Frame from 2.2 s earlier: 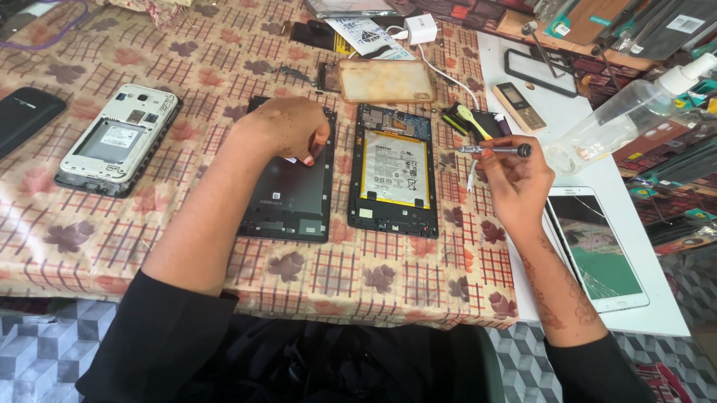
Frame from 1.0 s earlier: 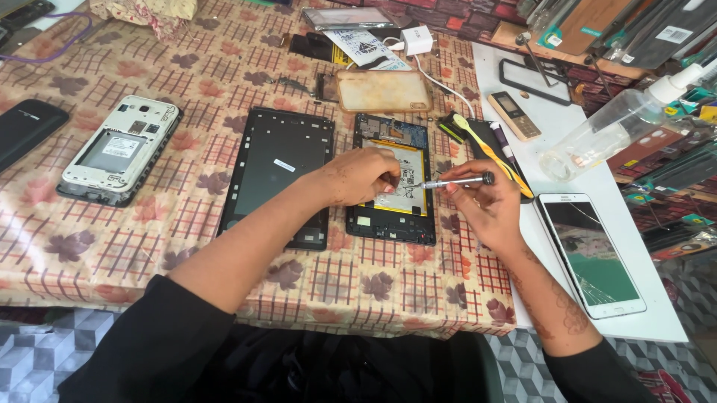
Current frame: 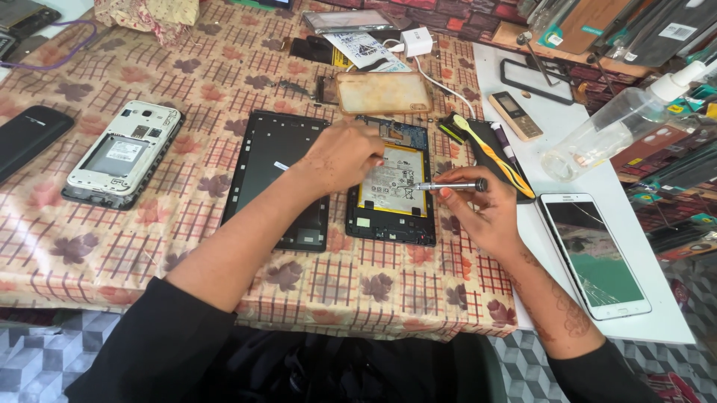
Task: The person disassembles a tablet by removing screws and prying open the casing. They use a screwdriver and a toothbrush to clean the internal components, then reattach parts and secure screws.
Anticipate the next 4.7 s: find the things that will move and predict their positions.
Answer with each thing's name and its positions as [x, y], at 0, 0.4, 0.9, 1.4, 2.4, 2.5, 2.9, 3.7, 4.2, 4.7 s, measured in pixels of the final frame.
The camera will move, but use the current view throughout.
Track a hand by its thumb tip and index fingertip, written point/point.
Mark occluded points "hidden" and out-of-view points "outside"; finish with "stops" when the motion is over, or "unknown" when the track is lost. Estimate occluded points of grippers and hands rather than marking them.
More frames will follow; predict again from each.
silver precision screwdriver with black cap: [445, 186] [445, 188] [447, 188] [438, 194] [407, 198] [406, 199] [404, 198] [429, 174] [402, 165] [394, 174]
left hand: [379, 162]/[376, 160] [297, 105]/[303, 92] [354, 138]/[351, 133] [381, 207]/[394, 182] [338, 208]/[371, 147] [338, 208]/[372, 147] [343, 210]/[373, 145] [348, 211]/[371, 147] [349, 213]/[373, 150] [345, 213]/[374, 153]
right hand: [445, 192]/[448, 180] [448, 192]/[451, 180] [447, 193]/[450, 180] [447, 192]/[441, 186] [416, 201]/[414, 195] [416, 202]/[414, 195] [414, 202]/[412, 195] [444, 164]/[437, 171] [393, 173]/[431, 124] [382, 191]/[423, 143]

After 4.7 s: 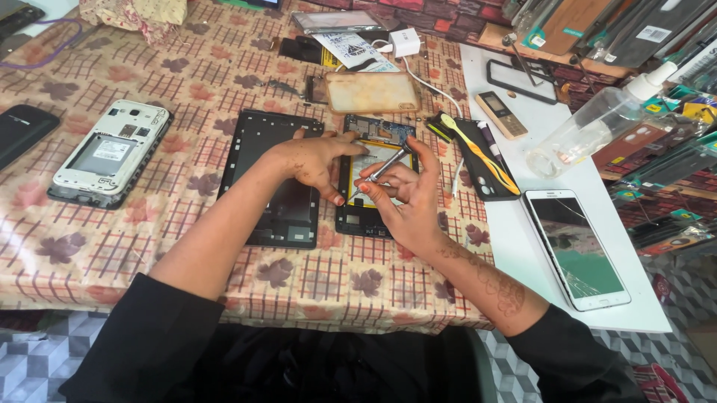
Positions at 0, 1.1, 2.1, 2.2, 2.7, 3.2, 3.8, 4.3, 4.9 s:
silver precision screwdriver with black cap: [381, 170] [370, 181] [352, 173] [354, 175] [359, 173] [358, 176] [360, 168] [358, 172] [359, 176]
left hand: [334, 211]/[363, 152] [333, 213]/[364, 152] [332, 221]/[367, 161] [333, 221]/[365, 160] [330, 223]/[366, 165] [332, 222]/[367, 158] [328, 221]/[362, 168] [330, 223]/[357, 174] [329, 224]/[363, 157]
right hand: [369, 187]/[408, 140] [361, 198]/[387, 159] [354, 192]/[358, 148] [357, 189]/[360, 147] [355, 191]/[372, 147] [347, 195]/[366, 140] [354, 188]/[374, 135] [352, 187]/[372, 137] [347, 192]/[373, 137]

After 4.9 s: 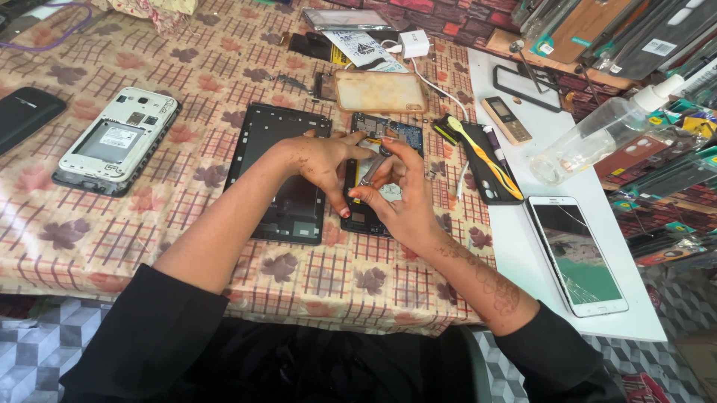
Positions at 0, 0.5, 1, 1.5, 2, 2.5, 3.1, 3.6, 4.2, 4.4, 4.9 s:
silver precision screwdriver with black cap: [370, 175] [371, 172] [373, 169] [370, 172] [374, 168] [371, 174] [371, 170] [370, 172] [370, 171] [380, 160] [384, 160]
left hand: [336, 221]/[372, 156] [337, 222]/[373, 154] [334, 220]/[377, 162] [336, 219]/[374, 163] [338, 221]/[374, 153] [338, 222]/[369, 157] [335, 221]/[376, 158] [336, 222]/[372, 156] [336, 220]/[373, 161] [346, 177]/[364, 138] [300, 168]/[302, 156]
right hand: [357, 190]/[387, 136] [357, 194]/[392, 137] [361, 191]/[392, 138] [363, 186]/[389, 139] [360, 183]/[393, 129] [358, 192]/[386, 139] [360, 190]/[389, 138] [357, 191]/[386, 135] [358, 188]/[389, 133] [366, 178]/[401, 127] [379, 159]/[406, 128]

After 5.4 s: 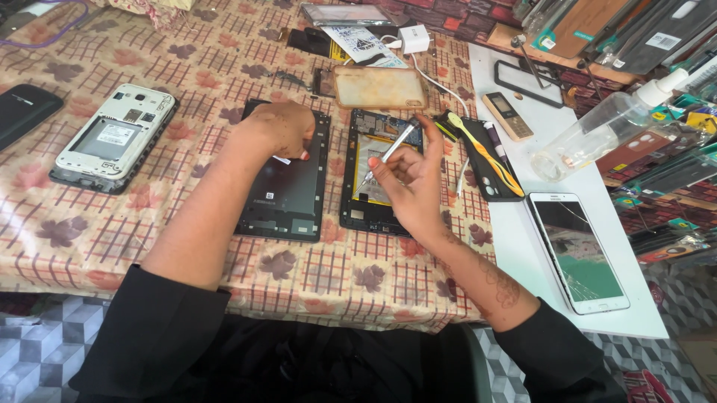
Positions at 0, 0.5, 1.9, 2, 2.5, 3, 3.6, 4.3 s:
silver precision screwdriver with black cap: [387, 154] [426, 137] [404, 143] [403, 146] [374, 172] [369, 174] [369, 174] [364, 188]
left hand: [302, 162]/[292, 147] [299, 149]/[294, 143] [297, 142]/[304, 135] [305, 144]/[304, 133] [324, 147]/[324, 144] [338, 187]/[341, 179] [338, 203]/[337, 192] [334, 212]/[337, 200]
right hand: [374, 162]/[417, 117] [417, 136]/[449, 114] [393, 151]/[428, 104] [391, 153]/[427, 106] [366, 176]/[394, 133] [362, 179]/[389, 133] [361, 181]/[389, 132] [360, 206]/[379, 158]

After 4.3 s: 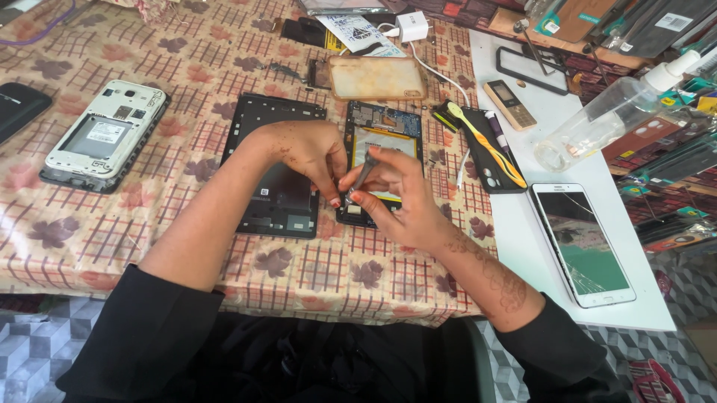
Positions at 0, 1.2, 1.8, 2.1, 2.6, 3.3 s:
right hand: [356, 199]/[373, 150] [354, 203]/[372, 151] [346, 212]/[373, 152] [343, 208]/[369, 152] [349, 211]/[376, 153] [345, 206]/[367, 153]

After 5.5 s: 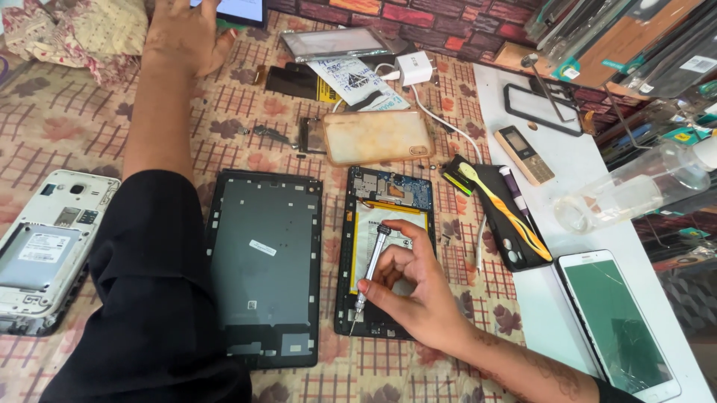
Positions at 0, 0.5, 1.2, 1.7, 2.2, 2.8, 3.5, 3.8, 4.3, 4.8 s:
silver precision screwdriver with black cap: [370, 274] [378, 242] [404, 188] [390, 195] [377, 206] [377, 209] [378, 209] [378, 206] [378, 207] [380, 195]
right hand: [364, 287]/[383, 225] [374, 250]/[394, 196] [400, 201]/[431, 150] [390, 211]/[419, 159] [378, 221]/[392, 176] [368, 232]/[392, 179] [369, 226]/[393, 183] [376, 225]/[392, 185] [373, 225]/[391, 185] [378, 209]/[401, 157]

